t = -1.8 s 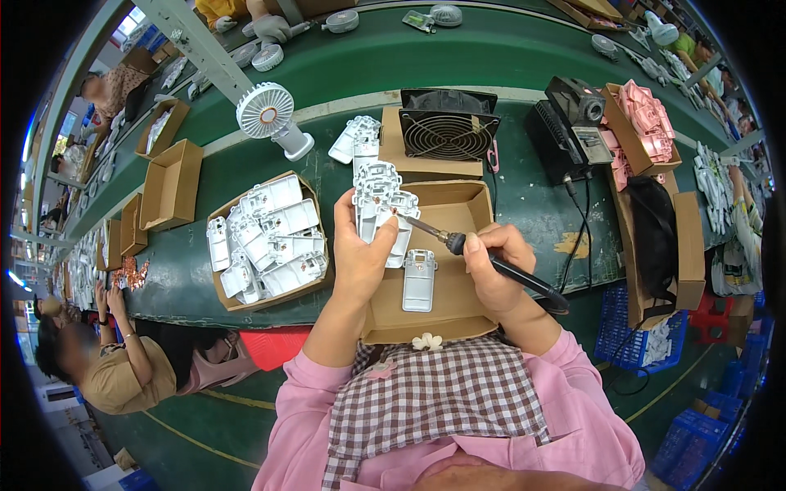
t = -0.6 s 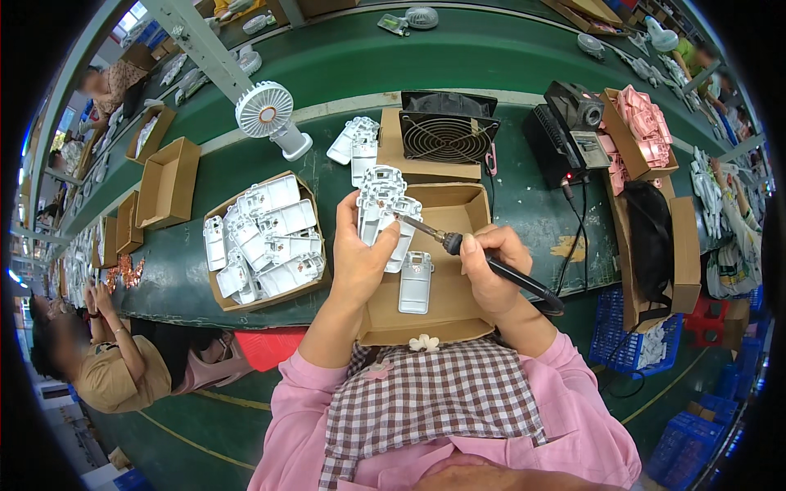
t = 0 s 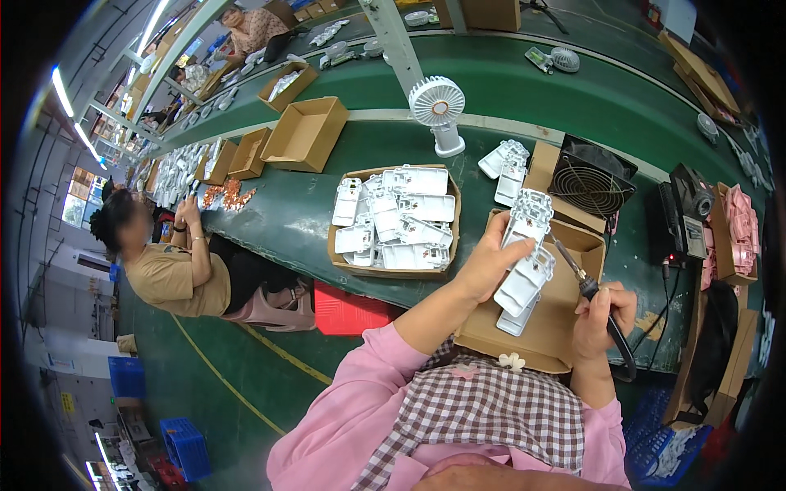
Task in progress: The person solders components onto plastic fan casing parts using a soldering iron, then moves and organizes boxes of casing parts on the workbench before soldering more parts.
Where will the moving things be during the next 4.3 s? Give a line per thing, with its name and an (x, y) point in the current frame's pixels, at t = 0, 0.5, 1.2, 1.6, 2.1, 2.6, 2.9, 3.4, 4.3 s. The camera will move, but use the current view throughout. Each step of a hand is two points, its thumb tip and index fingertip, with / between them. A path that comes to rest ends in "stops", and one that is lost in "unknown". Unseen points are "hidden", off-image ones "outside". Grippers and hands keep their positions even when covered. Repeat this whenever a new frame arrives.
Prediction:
stack of white plastic fan casings: (527, 243) (519, 229) (525, 234) (525, 235) (530, 237) (536, 239) (523, 231) (523, 229) (524, 235)
left hand: (531, 237)/(526, 216) (522, 239)/(516, 220) (525, 244)/(519, 224) (525, 245)/(519, 224) (527, 248)/(522, 224) (535, 252)/(530, 228) (531, 256)/(516, 215) (521, 239)/(522, 222) (522, 241)/(524, 228)
right hand: (602, 293)/(603, 298) (582, 285)/(590, 292) (577, 281)/(584, 288) unknown

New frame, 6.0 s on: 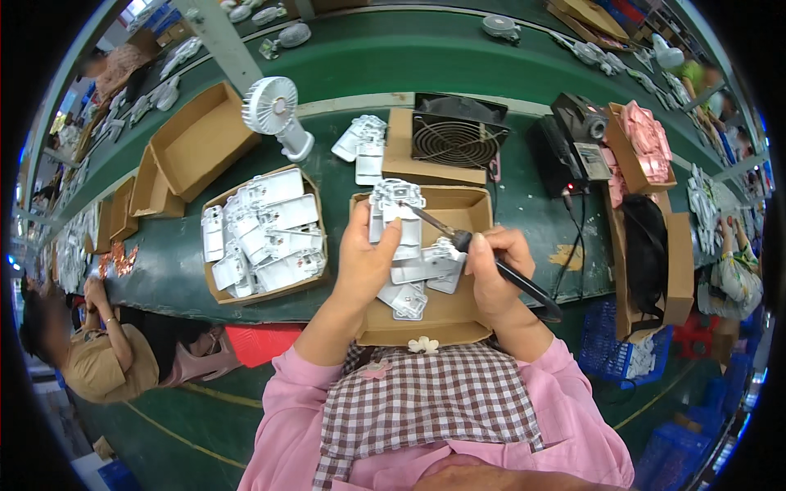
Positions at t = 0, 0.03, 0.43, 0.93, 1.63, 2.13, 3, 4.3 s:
left hand: (399, 221)/(394, 203) (399, 221)/(393, 202) (397, 221)/(393, 203) (397, 222)/(392, 206) (396, 224)/(391, 207) (400, 227)/(393, 209) (406, 229)/(397, 208) (396, 220)/(404, 218)

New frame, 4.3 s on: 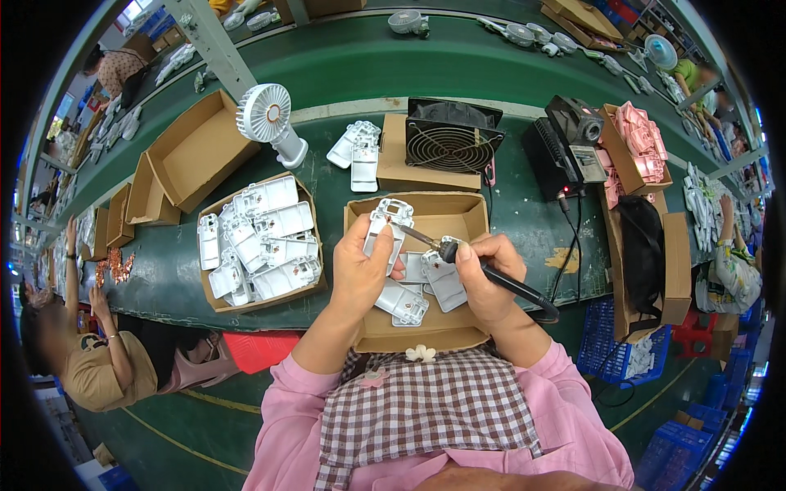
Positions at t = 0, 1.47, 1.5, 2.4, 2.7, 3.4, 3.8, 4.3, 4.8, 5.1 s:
black soldering iron: (470, 261) (482, 257) (479, 256) (472, 257) (475, 256) (477, 257) (482, 252) (487, 254) (501, 254) (497, 266)
stack of white plastic fan casings: (387, 231) (392, 274) (392, 274) (392, 274) (392, 274) (392, 274) (392, 274) (392, 274) hidden hidden
stack of white plastic fan casings: hidden hidden hidden (230, 269) (218, 254) (218, 237) (227, 236) (210, 243) (349, 241) (384, 234)
left hand: (389, 227)/(397, 224) (228, 271)/(235, 241) (218, 276)/(226, 246) (241, 278)/(222, 275) (221, 258)/(213, 254) (223, 240)/(202, 232) (226, 239)/(225, 230) (213, 241)/(206, 227) (337, 241)/(372, 230) (405, 240)/(384, 209)
right hand: (458, 251)/(468, 256) (478, 242)/(486, 251) (477, 241)/(485, 251) (465, 243)/(476, 252) (468, 242)/(478, 252) (472, 239)/(481, 251) (479, 234)/(486, 246) (485, 235)/(490, 246) (506, 236)/(508, 247) (498, 253)/(502, 255)

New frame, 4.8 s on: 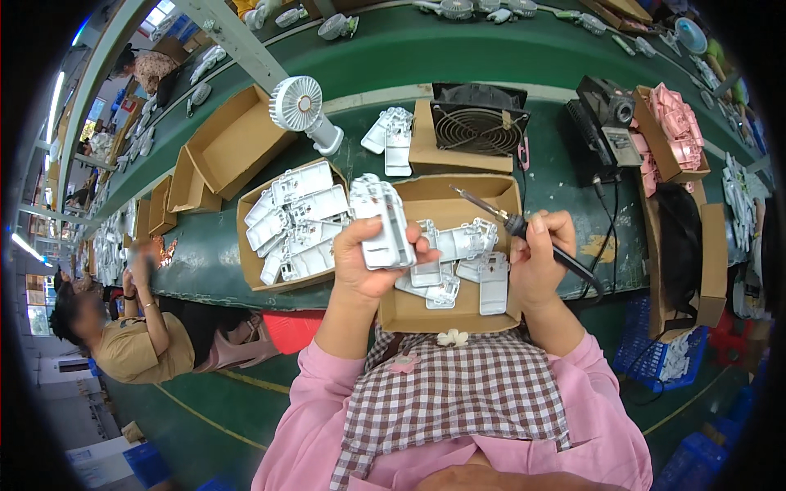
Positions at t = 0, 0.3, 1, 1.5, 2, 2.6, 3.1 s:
black soldering iron: (531, 236) (526, 248) (509, 242) (506, 240) (507, 240) (503, 241) (527, 247)
stack of white plastic fan casings: (381, 221) (416, 215) (420, 217) (419, 217) (421, 218) (424, 219) (427, 220)
left hand: (368, 221)/(403, 211) (436, 221)/(416, 191) stops
right hand: (535, 217)/(538, 229) (526, 234)/(532, 237) (502, 228)/(510, 237) (500, 227)/(509, 235) (500, 227)/(510, 236) (497, 228)/(506, 236) (527, 236)/(534, 235)

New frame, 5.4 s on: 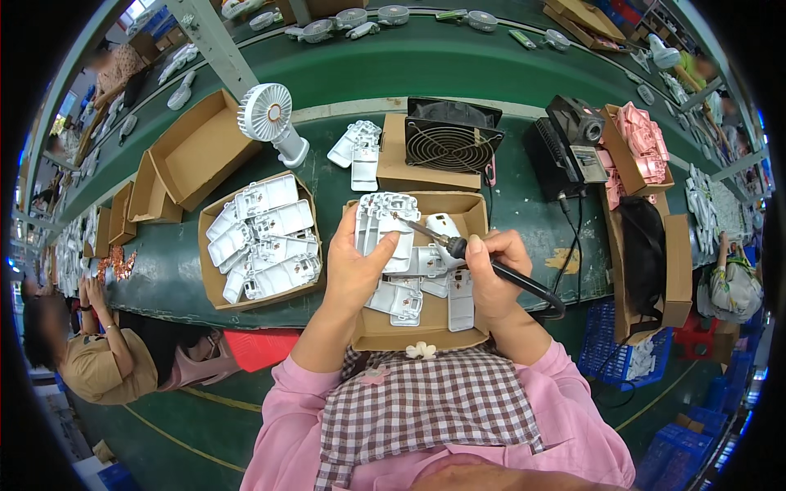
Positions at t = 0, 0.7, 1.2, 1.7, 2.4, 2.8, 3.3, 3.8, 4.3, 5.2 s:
left hand: (395, 235)/(385, 207) (398, 238)/(388, 209) (398, 239)/(389, 210) (388, 233)/(386, 212) (388, 233)/(386, 215) (389, 235)/(386, 215) (392, 236)/(391, 218) stops

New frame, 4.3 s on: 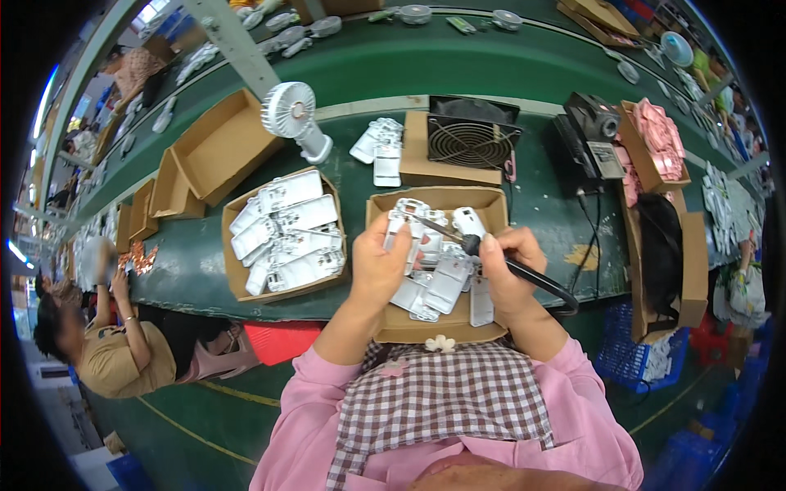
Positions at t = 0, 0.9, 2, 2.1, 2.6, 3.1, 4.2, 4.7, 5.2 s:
black soldering iron: (490, 255) (488, 260) (489, 256) (490, 257) (491, 258) (490, 258) (554, 260) (620, 285) (600, 275)
shallow cardboard box with white casings: (438, 266) (438, 266) (438, 266) (438, 266) (438, 266) (438, 266) (440, 272) (449, 51) (406, 53)
left hand: (409, 226)/(416, 216) (410, 227)/(419, 216) (415, 229)/(424, 220) (416, 229)/(424, 220) (411, 227)/(419, 217) (411, 227)/(420, 217) (372, 299)/(362, 301) (310, 96)/(318, 116) (409, 58)/(406, 64)
right hand: (482, 242)/(494, 250) (478, 245)/(489, 254) (480, 243)/(492, 250) (482, 242)/(493, 252) (482, 242)/(493, 253) (480, 242)/(491, 251) (557, 242)/(561, 254) (638, 281)/(628, 290) (614, 269)/(608, 281)

